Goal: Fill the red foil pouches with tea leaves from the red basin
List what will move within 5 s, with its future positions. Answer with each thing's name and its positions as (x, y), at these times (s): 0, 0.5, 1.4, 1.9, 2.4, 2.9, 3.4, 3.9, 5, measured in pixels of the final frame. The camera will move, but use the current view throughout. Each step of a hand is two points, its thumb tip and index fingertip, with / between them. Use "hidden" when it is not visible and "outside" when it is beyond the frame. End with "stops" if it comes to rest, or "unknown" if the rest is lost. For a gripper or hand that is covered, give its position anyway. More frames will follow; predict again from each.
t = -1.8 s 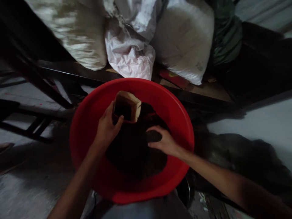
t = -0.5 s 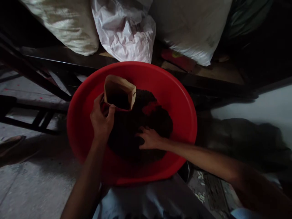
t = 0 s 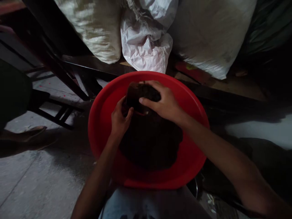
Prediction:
red foil pouch: (137, 100) (136, 100) (139, 114) (143, 111) (146, 107) (131, 101) (133, 101) stops
left hand: (133, 107)/(126, 97) (130, 105)/(123, 96) (140, 127)/(123, 113) unknown

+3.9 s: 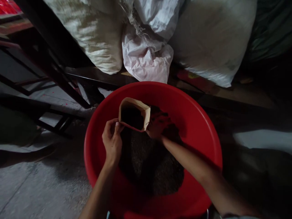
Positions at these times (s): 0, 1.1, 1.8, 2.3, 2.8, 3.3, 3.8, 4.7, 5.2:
left hand: (120, 121)/(120, 122) (119, 124)/(120, 123) (121, 122)/(121, 122) (121, 123)/(121, 122) (121, 123)/(121, 122) (124, 123)/(124, 122) (125, 123)/(124, 122) (120, 125)/(121, 125) (127, 125)/(124, 120)
right hand: (143, 129)/(144, 122) (147, 102)/(147, 100) (162, 105)/(158, 108) (163, 118)/(156, 119) (150, 172)/(148, 156) (146, 126)/(145, 114) (172, 136)/(174, 134) (148, 103)/(144, 100) (149, 113)/(145, 114)

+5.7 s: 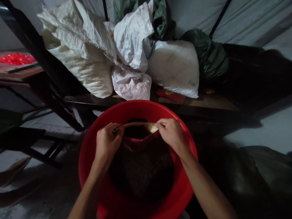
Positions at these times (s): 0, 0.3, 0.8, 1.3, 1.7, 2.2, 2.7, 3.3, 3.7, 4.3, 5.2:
red foil pouch: (138, 134) (134, 130) (138, 129) (139, 126) (142, 127) (135, 128) (142, 131) (143, 132) (141, 138) (142, 138) (149, 141)
left hand: (119, 126)/(124, 124) (117, 127)/(122, 124) (122, 124)/(125, 121) (131, 124)/(142, 115) (124, 125)/(138, 115) (121, 128)/(134, 118) (126, 129)/(141, 119) (130, 133)/(133, 130) (126, 134)/(126, 128) (132, 142)/(135, 141) (129, 144)/(134, 144)
right hand: (155, 121)/(153, 125) (156, 128)/(156, 126) (141, 187)/(136, 171) (143, 138)/(140, 129) (154, 121)/(151, 121) (143, 158)/(143, 153) (141, 162)/(139, 154) (160, 140)/(161, 126) (158, 132)/(153, 133) (150, 138)/(148, 141) (136, 144)/(138, 148)

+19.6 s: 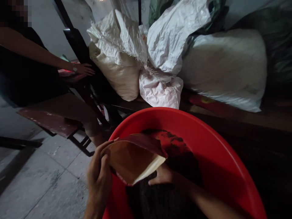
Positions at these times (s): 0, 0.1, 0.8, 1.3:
red foil pouch: (136, 158) (139, 158) (158, 154) (160, 149)
left hand: (107, 151)/(112, 143) (112, 147)/(115, 138) (145, 159)/(154, 144) (144, 156)/(147, 137)
right hand: (149, 183)/(145, 165) (154, 194)/(148, 174) (168, 161)/(166, 147) (197, 138)/(191, 136)

